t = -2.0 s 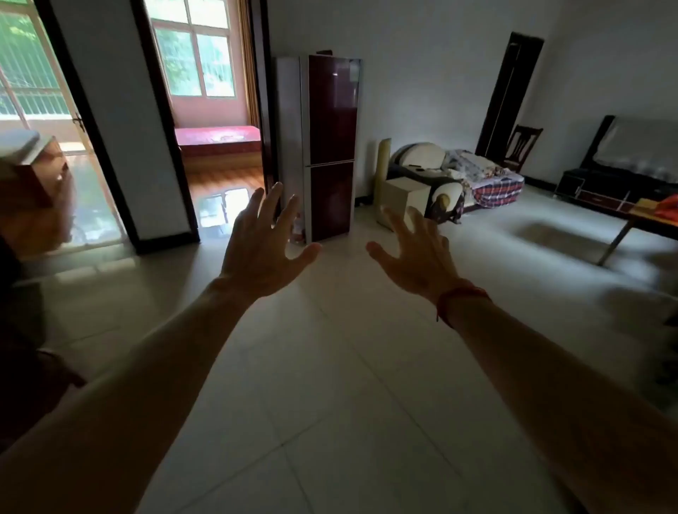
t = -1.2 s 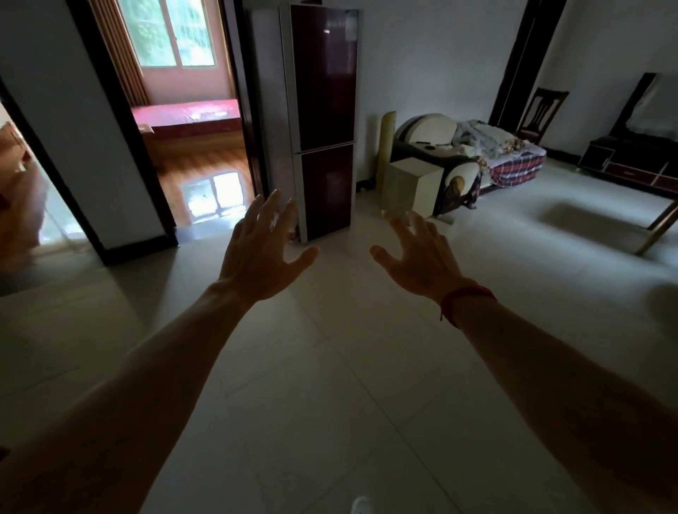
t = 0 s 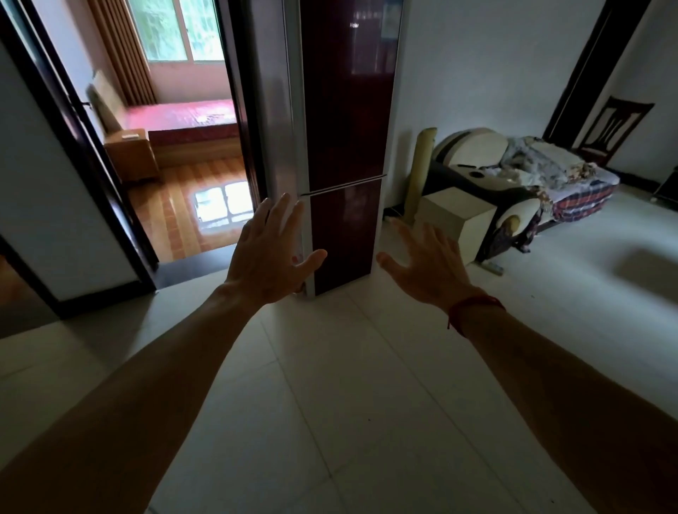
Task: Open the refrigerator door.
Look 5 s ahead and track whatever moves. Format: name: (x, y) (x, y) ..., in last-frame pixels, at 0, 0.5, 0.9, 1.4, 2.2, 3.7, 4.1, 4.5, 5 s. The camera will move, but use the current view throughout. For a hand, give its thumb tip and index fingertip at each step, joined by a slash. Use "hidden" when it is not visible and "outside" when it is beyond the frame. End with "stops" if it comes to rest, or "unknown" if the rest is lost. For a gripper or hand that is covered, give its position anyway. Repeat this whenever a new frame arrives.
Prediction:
maroon upper refrigerator door: (349, 85) (349, 85) (349, 85) (349, 85) (349, 85) (349, 81) (352, 78) (363, 79) (372, 94)
left hand: (323, 249)/(297, 206) (335, 176)/(314, 153) (338, 150)/(320, 133) (320, 132)/(307, 116) (312, 105)/(301, 89) (293, 64)/(294, 68) (304, 68)/(303, 67) (324, 77)/(322, 76) (349, 95)/(347, 96)
right hand: (379, 254)/(394, 219) (377, 184)/(385, 165) (370, 154)/(376, 138) (346, 137)/(352, 120) (332, 103)/(340, 87) (294, 88)/(310, 61) (295, 91)/(320, 63) (313, 100)/(339, 65) (351, 99)/(371, 75)

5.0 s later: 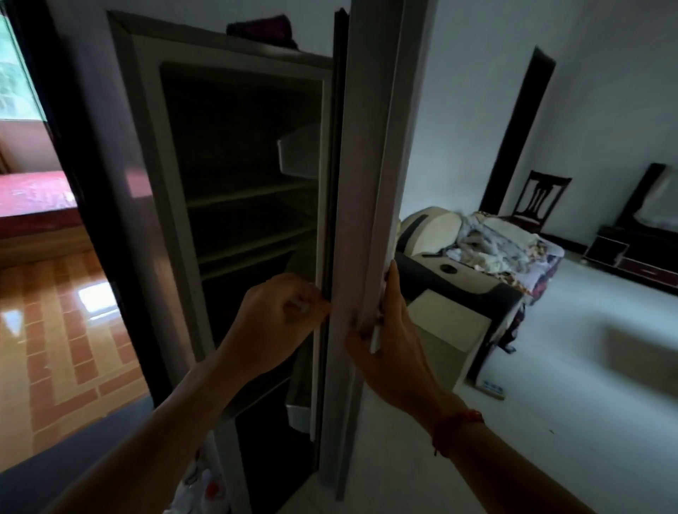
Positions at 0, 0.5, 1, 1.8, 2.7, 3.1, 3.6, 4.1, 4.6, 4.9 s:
maroon upper refrigerator door: (366, 254) (422, 261) (457, 242) (483, 214) (489, 201) (490, 218) stops
left hand: (330, 307)/(321, 302) (370, 318)/(377, 301) (453, 304)/(443, 303) (532, 282)/(532, 284) (549, 275)/(557, 262) (547, 275)/(528, 245) (516, 296)/(485, 251) (568, 293)/(531, 252) (646, 342)/(617, 286) outside
right hand: (342, 325)/(392, 254) (468, 327)/(484, 283) (559, 316)/(560, 301) (606, 259)/(610, 252) (581, 246)/(596, 234) (584, 258)/(600, 242) (566, 295)/(591, 258) (624, 302)/(653, 265) outside outside

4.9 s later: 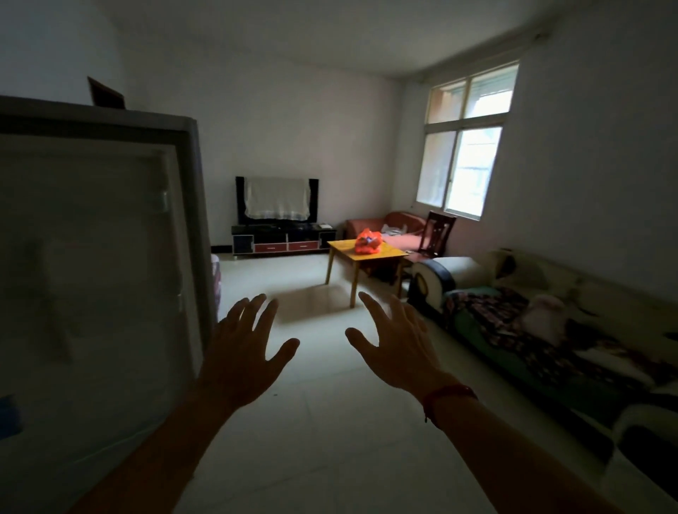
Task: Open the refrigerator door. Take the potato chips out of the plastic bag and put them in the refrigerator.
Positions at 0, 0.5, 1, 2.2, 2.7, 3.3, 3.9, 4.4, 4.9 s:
left hand: (296, 336)/(273, 307) (406, 333)/(378, 302) (441, 314)/(410, 290) (408, 243)/(397, 234) (406, 228)/(395, 225) (394, 220)/(387, 217) (391, 214)/(385, 212) (382, 211)/(376, 210) (372, 212)/(366, 211)
right hand: (350, 329)/(364, 290) (454, 332)/(470, 297) (478, 316)/(488, 286) (424, 246)/(430, 236) (419, 233)/(423, 225) (404, 222)/(407, 217) (400, 216)/(402, 212) (390, 216)/(391, 212) (380, 215)/(381, 212)

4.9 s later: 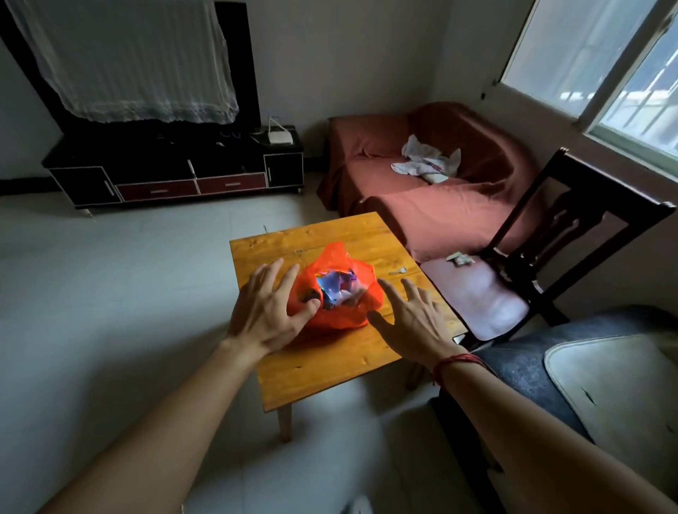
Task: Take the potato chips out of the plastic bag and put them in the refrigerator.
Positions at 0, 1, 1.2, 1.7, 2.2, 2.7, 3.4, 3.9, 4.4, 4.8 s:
blue Lay's potato chip bag: (335, 288) (335, 288) (335, 288) (335, 288) (335, 288) (323, 288) (338, 249) (339, 167) (329, 75) (322, 63)
red plastic bag: (336, 290) (336, 290) (336, 290) (340, 284) (337, 278) (335, 268) (336, 239) stops
left hand: (316, 299)/(294, 264) (325, 253)/(311, 242) (330, 260)/(320, 245) (324, 274)/(319, 262) (318, 272)/(312, 261) (319, 272)/(312, 259) (332, 241)/(317, 234) (330, 175)/(332, 160) (324, 96)/(316, 69) (320, 76)/(310, 53)
right hand: (369, 309)/(381, 273) (347, 264)/(352, 249) (340, 269)/(346, 254) (338, 273)/(347, 270) (334, 263)/(345, 274) (329, 272)/(335, 278) (357, 234)/(356, 225) (362, 135)/(358, 129) (354, 66)/(350, 61) (345, 88)/(340, 61)

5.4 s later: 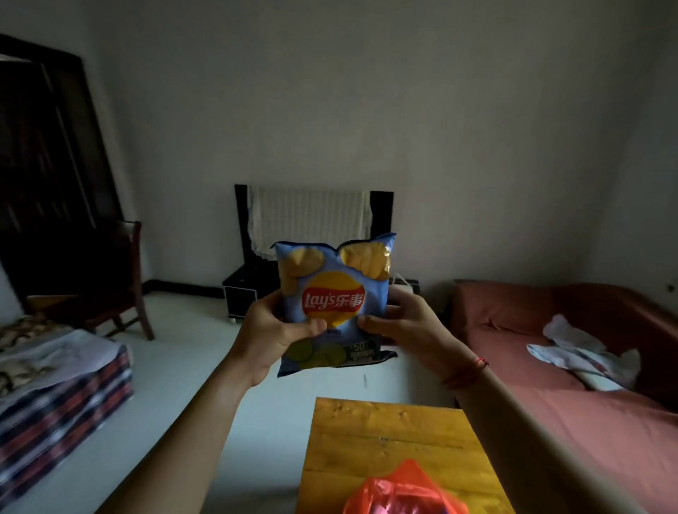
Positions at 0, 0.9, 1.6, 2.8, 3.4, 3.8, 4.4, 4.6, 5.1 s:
right hand: (361, 321)/(359, 298) outside unknown

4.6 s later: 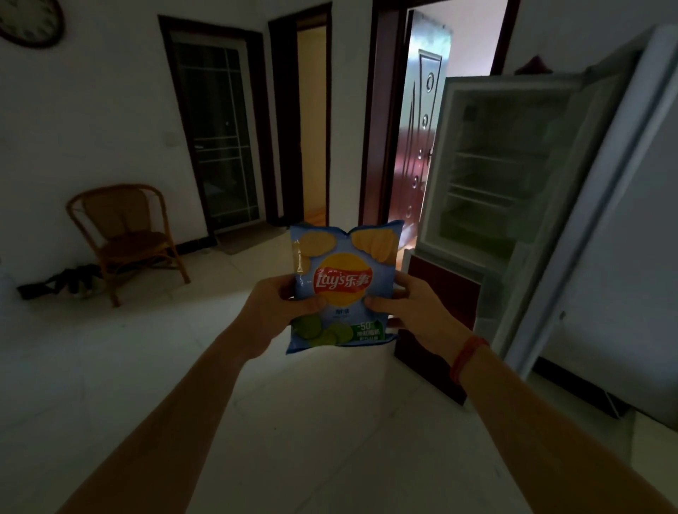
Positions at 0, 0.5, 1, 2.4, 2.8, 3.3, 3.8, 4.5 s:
blue Lay's potato chip bag: (344, 286) (336, 225) (361, 199) (472, 188) (479, 189) (485, 187) (510, 178) (544, 184)
left hand: (325, 302)/(324, 280) (323, 231)/(324, 220) (350, 200)/(355, 194) (458, 186)/(474, 186) (469, 189)/(487, 185) (472, 183)/(489, 178) (504, 175)/(513, 170) (536, 182)/(551, 173)
right hand: (365, 300)/(366, 278) (349, 234)/(351, 221) (369, 206)/(374, 198) (468, 197)/(483, 190) (471, 197)/(486, 190) (479, 199)/(494, 193) (501, 183)/(524, 184) (536, 193)/(563, 183)

